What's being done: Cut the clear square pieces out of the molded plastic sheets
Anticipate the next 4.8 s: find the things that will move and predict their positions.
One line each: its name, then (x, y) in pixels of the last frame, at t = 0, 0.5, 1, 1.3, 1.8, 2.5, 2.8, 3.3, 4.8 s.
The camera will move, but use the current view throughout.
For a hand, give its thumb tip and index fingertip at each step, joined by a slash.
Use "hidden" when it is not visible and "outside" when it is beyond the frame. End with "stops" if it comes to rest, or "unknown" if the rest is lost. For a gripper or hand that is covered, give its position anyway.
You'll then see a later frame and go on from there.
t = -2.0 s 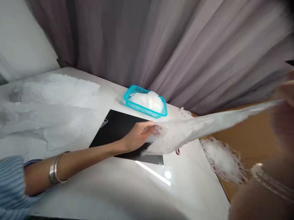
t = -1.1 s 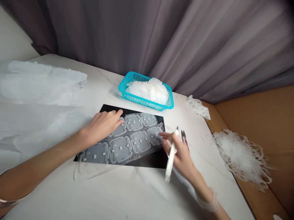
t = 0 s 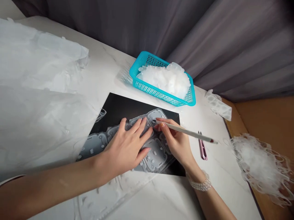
molded clear plastic sheet: (123, 158) (123, 158) (123, 158) (123, 158) (123, 158) (120, 163) (125, 163) stops
white-handled craft knife: (185, 131) (181, 132) (182, 147) (177, 143) (157, 152) (249, 147) outside (195, 136) (257, 179)
clear square plastic piece: (157, 117) (157, 117) (157, 117) (157, 117) (157, 117) (188, 125) (161, 143) (158, 137) (160, 131)
left hand: (150, 145)/(152, 128) (151, 147)/(153, 128) (151, 147)/(150, 128) (150, 147)/(151, 127) (148, 147)/(149, 127) (157, 140)/(159, 128) (159, 123)/(164, 138) (165, 128)/(154, 130) (181, 124)/(189, 120)
right hand: (161, 123)/(156, 119) (158, 125)/(152, 123) (159, 132)/(153, 130) (158, 131)/(150, 126) (153, 133)/(145, 123) (219, 132)/(213, 126) (196, 156)/(183, 155) (171, 121)/(181, 128) (192, 130)/(213, 142)

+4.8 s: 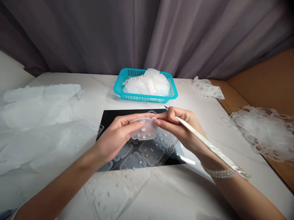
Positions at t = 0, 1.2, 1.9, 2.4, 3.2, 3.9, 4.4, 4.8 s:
molded clear plastic sheet: (125, 160) (125, 160) (125, 160) (125, 160) (125, 160) (120, 165) stops
white-handled craft knife: (204, 141) (217, 147) (218, 133) (212, 131) (161, 91) (190, 144) (184, 152) (187, 168)
clear square plastic piece: (144, 129) (154, 117) (148, 132) (147, 130) hidden hidden hidden hidden
left hand: (147, 119)/(155, 114) (135, 109)/(151, 117) (140, 127)/(151, 127) (137, 125)/(147, 125) (144, 139)/(154, 133) (152, 159)/(161, 145) (152, 161)/(161, 146) (152, 163)/(160, 148)
right hand: (155, 121)/(177, 125) (165, 120)/(193, 131) (163, 123)/(191, 127) (161, 123)/(188, 127) (160, 75)/(162, 82) (165, 142)/(161, 141) (162, 144)/(157, 145) (166, 150)/(158, 146)

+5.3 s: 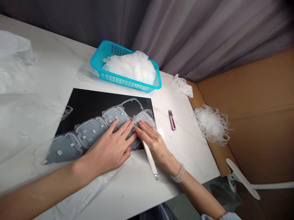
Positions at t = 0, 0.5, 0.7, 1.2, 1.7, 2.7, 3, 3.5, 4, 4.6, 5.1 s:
molded clear plastic sheet: (94, 152) (94, 151) (95, 152) (99, 150) (99, 150) (98, 149) (98, 149) (98, 149) (98, 149) (98, 149) (100, 149)
white-handled craft knife: (149, 156) (193, 142) (218, 133) (175, 145) (169, 144) (187, 151) (176, 162) (185, 144) (186, 141) (129, 66) (151, 114)
clear square plastic piece: (145, 120) (164, 121) (174, 122) (132, 135) (125, 132) (135, 134) (134, 132) (147, 126) (146, 125) (122, 45) hidden
left hand: (132, 144)/(137, 131) (133, 146)/(141, 131) (142, 136)/(147, 131) (145, 139)/(146, 142) (138, 127)/(137, 127) (138, 129)/(145, 120) (134, 125)/(143, 121) (134, 124)/(136, 119) (133, 126)/(135, 126) (109, 109)/(113, 101) (107, 109)/(111, 111)

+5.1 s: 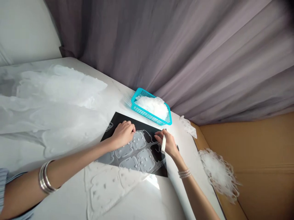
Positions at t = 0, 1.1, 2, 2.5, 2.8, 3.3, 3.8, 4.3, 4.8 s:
white-handled craft knife: (164, 143) (152, 150) (147, 161) (131, 170) (143, 164) (189, 150) (159, 152) (161, 147) (168, 162)
clear square plastic piece: (139, 140) (139, 140) (139, 140) (139, 140) (137, 136) (157, 138) (133, 156) (126, 139) (129, 147)
left hand: (132, 131)/(133, 133) (118, 150)/(130, 150) (119, 152)/(129, 148) (119, 153)/(128, 146) (119, 152)/(130, 145) (133, 145)/(138, 144) (140, 149)/(139, 155) (133, 133)/(133, 135) (135, 137)/(139, 137)
right hand: (157, 135)/(162, 137) (137, 144)/(133, 143) (134, 146)/(129, 144) (131, 149)/(127, 141) (140, 145)/(135, 137) (173, 141)/(169, 137) (143, 138)/(154, 145) (153, 136)/(159, 143) (144, 144)/(157, 152)

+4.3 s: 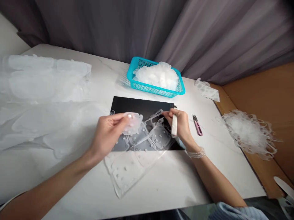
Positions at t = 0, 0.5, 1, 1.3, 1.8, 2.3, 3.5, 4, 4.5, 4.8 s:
molded clear plastic sheet: (133, 147) (131, 146) (131, 146) (131, 146) (131, 146) (131, 146) (136, 141) (140, 137) (137, 136) (137, 136)
white-handled craft knife: (175, 122) (186, 144) (175, 161) (176, 159) (164, 152) (185, 84) (193, 128) (203, 129) (186, 133) (182, 136)
clear square plastic piece: (132, 123) (136, 131) (137, 124) (138, 125) (136, 126) (161, 72) hidden hidden hidden hidden
clear square plastic piece: hidden hidden hidden hidden hidden (165, 138) (164, 130) (167, 124) (162, 123) (162, 123)
left hand: (135, 116)/(136, 118) (137, 122)/(144, 120) (131, 123)/(140, 121) (132, 125)/(141, 119) (129, 123)/(138, 120) (124, 113)/(137, 117) (158, 100)/(160, 101) (156, 126)/(161, 124) (155, 144)/(160, 132) (155, 144)/(159, 133)
right hand: (163, 113)/(171, 119) (150, 128)/(170, 132) (151, 144)/(166, 154) (152, 145)/(168, 155) (150, 143)/(158, 150) (164, 73)/(174, 81) (191, 123)/(195, 125) (192, 119)/(177, 121) (167, 129)/(161, 131) (164, 131)/(158, 132)

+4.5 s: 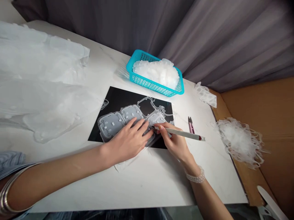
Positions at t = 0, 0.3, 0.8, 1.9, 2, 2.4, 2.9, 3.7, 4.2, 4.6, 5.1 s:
white-handled craft knife: (179, 133) (175, 135) (171, 151) (238, 133) (241, 152) (188, 146) (173, 155) (203, 158) (202, 159) (177, 158) (200, 151)
clear square plastic piece: (156, 119) (156, 119) (156, 119) (190, 119) (173, 129) (148, 142) (152, 135) (152, 136) (149, 132) (146, 129) (158, 128)
left hand: (147, 140)/(153, 130) (146, 141)/(152, 130) (146, 140)/(150, 130) (157, 130)/(161, 129) (161, 118)/(164, 129) (158, 136)/(159, 125) (160, 135)/(157, 144) (160, 130)/(165, 123) (155, 122)/(160, 120) (150, 117)/(154, 116) (153, 124)/(152, 130)
right hand: (160, 127)/(154, 128) (158, 128)/(151, 128) (157, 135)/(149, 129) (216, 125)/(206, 120) (209, 134)/(194, 131) (164, 126)/(177, 133) (165, 131)/(175, 143) (166, 132)/(183, 141) (167, 130)/(183, 142) (159, 138)/(169, 152) (167, 127)/(181, 137)

